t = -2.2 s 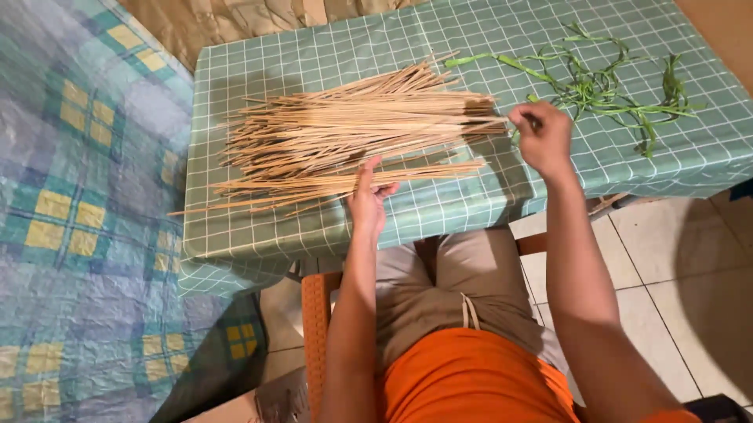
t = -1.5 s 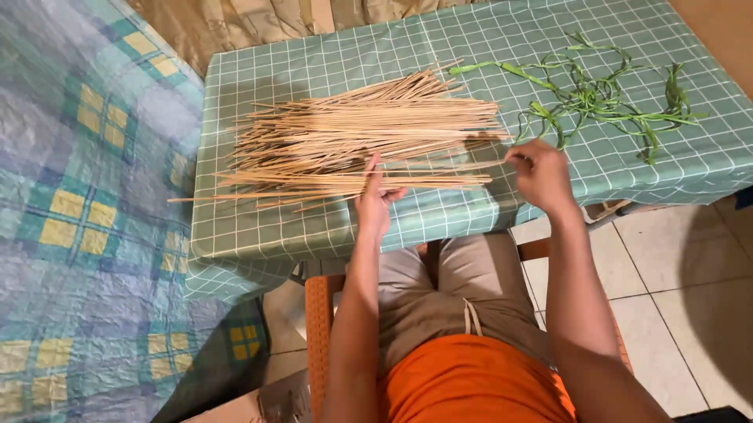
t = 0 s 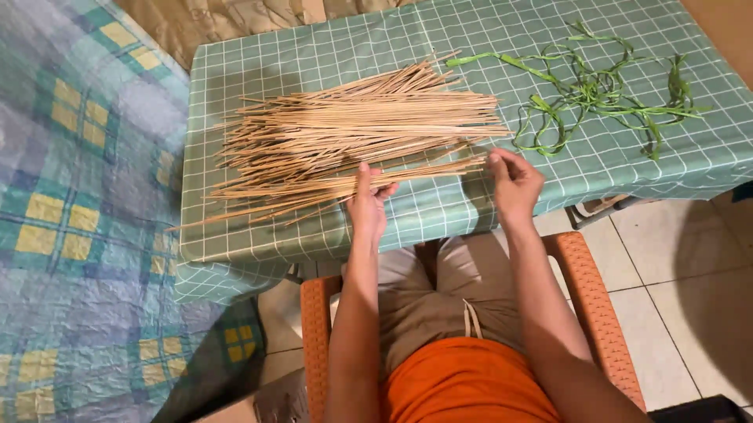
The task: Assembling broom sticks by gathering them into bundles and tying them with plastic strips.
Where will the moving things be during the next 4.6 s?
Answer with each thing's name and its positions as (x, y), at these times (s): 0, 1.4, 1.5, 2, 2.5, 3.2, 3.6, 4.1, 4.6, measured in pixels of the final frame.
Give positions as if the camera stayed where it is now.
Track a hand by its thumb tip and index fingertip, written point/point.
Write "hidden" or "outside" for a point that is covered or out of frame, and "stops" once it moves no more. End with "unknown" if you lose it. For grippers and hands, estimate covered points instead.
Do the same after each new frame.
left hand: (360, 165)/(378, 172) (398, 169)/(405, 153) (391, 173)/(397, 155) (382, 174)/(384, 156) (381, 169)/(388, 154) (370, 165)/(388, 163) (372, 166)/(386, 157) stops
right hand: (492, 156)/(494, 148) (509, 152)/(492, 142) (502, 148)/(481, 139) (469, 150)/(463, 139) (489, 136)/(484, 136) (475, 164)/(478, 161) (481, 164)/(482, 160) (476, 136)/(474, 127) (486, 123)/(483, 123)

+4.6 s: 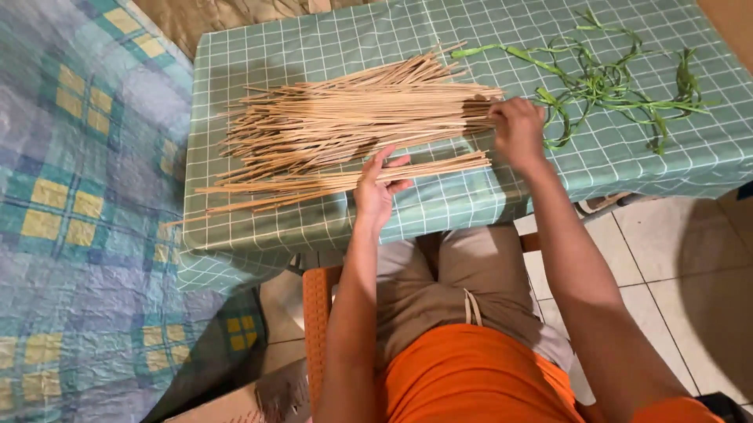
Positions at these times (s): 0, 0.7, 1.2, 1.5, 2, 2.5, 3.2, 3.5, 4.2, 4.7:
left hand: (377, 156)/(389, 146) (364, 154)/(384, 169) (368, 156)/(387, 167) (371, 155)/(390, 165) (373, 154)/(393, 164) (377, 155)/(394, 147) (367, 155)/(385, 166) (369, 157)/(385, 166) (380, 160)/(387, 147) (375, 156)/(387, 155)
right hand: (492, 116)/(489, 116) (484, 149)/(491, 139) (499, 157)/(491, 134) (493, 127)/(486, 119) (477, 128)/(476, 127) (501, 133)/(498, 133) (495, 147)/(499, 141) (487, 166)/(478, 141) (499, 128)/(485, 124) (466, 164)/(458, 164)

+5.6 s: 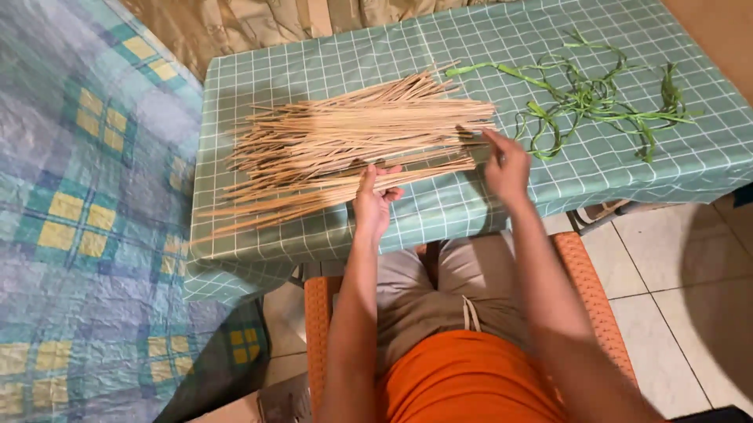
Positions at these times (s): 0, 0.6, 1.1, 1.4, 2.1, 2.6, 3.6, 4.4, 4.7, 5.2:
left hand: (369, 166)/(381, 174) (374, 165)/(385, 156) (364, 166)/(381, 179) (360, 165)/(376, 175) (364, 165)/(378, 175) (375, 168)/(396, 174) (370, 165)/(387, 175) (377, 169)/(387, 160) (367, 167)/(384, 170) (366, 167)/(378, 175)
right hand: (495, 155)/(483, 132) (487, 144)/(474, 143) (470, 162)/(465, 158) (489, 166)/(479, 149) (480, 148)/(479, 149) (499, 148)/(495, 148) (476, 160)/(479, 157) (522, 142)/(534, 132) (502, 146)/(517, 129) (488, 155)/(482, 143)

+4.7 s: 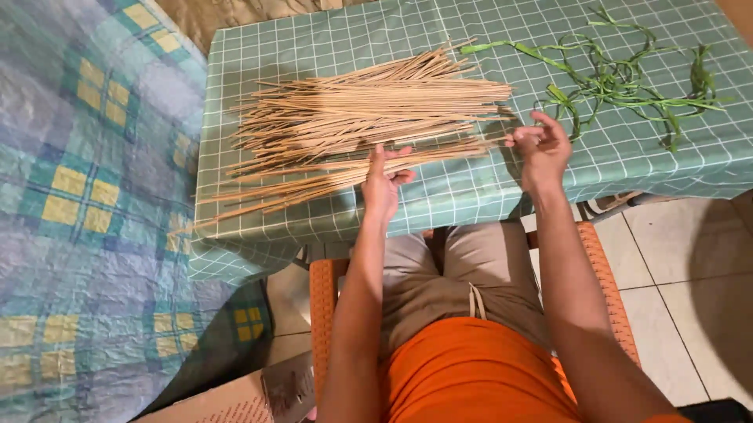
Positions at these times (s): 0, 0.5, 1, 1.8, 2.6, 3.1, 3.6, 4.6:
small bunch of broom sticks: hidden hidden hidden hidden (410, 130) (424, 85) (398, 156) hidden
left hand: (376, 149)/(394, 153) (375, 149)/(388, 157) (384, 150)/(391, 137) (376, 147)/(392, 157) (379, 148)/(397, 153) (379, 150)/(394, 143) (380, 151)/(392, 145) (377, 150)/(390, 158)
right hand: (518, 131)/(535, 112) (503, 140)/(497, 126) (523, 125)/(521, 123) (497, 121)/(485, 115) (535, 89)/(545, 79) (571, 87)/(576, 78) (514, 144)/(513, 140) (488, 141)/(485, 136)

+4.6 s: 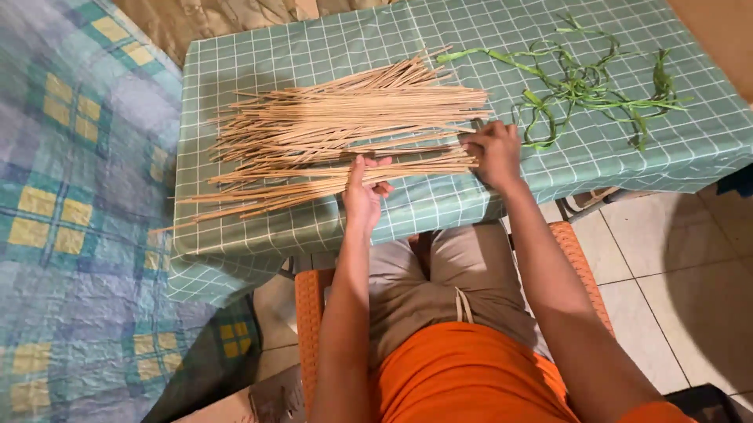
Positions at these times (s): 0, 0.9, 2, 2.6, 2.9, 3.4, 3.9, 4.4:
left hand: (358, 158)/(371, 165) (362, 158)/(375, 149) (358, 160)/(372, 166) (370, 164)/(381, 151) (364, 165)/(373, 153) (370, 164)/(377, 149) (370, 161)/(372, 142) (363, 160)/(374, 168)
right hand: (467, 146)/(464, 140) (490, 144)/(489, 141) (440, 139)/(438, 133) (484, 145)/(453, 136) (500, 121)/(487, 117) (476, 128)/(473, 124) (478, 146)/(465, 146) (469, 134)/(464, 116)

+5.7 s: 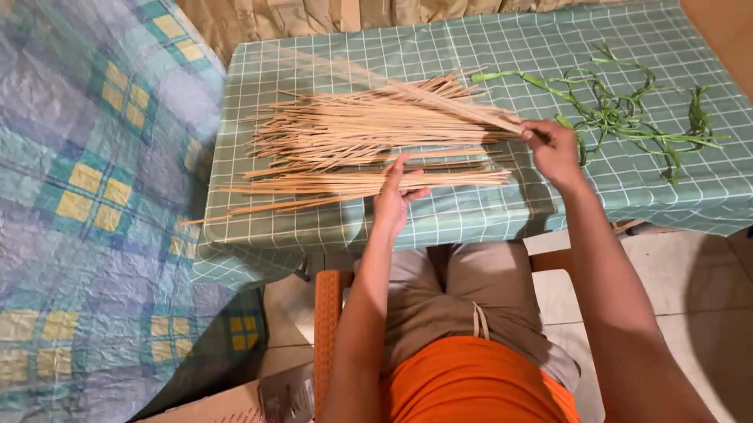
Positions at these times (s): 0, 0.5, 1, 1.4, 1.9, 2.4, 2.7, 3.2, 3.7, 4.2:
bundle of thin broom sticks: (362, 186) (364, 183) (366, 186) (366, 187) (374, 189) (386, 200) (375, 192) stops
small bunch of broom sticks: (406, 90) (379, 174) hidden hidden hidden hidden hidden hidden hidden hidden
left hand: (398, 162)/(404, 159) (395, 162)/(410, 168) (396, 161)/(411, 170) (393, 163)/(407, 168) (404, 167)/(416, 170) (401, 169)/(423, 185) (387, 163)/(413, 166) (404, 159)/(408, 192) (407, 164)/(408, 193) (423, 159)/(422, 190)
right hand: (526, 132)/(519, 129) (512, 168)/(497, 163) (515, 163)/(511, 155) (511, 167)/(507, 152) (497, 165)/(499, 171) (505, 124)/(499, 122) (556, 156)/(503, 146) (533, 164)/(505, 163) (533, 165)/(502, 169) (533, 166)/(507, 169)

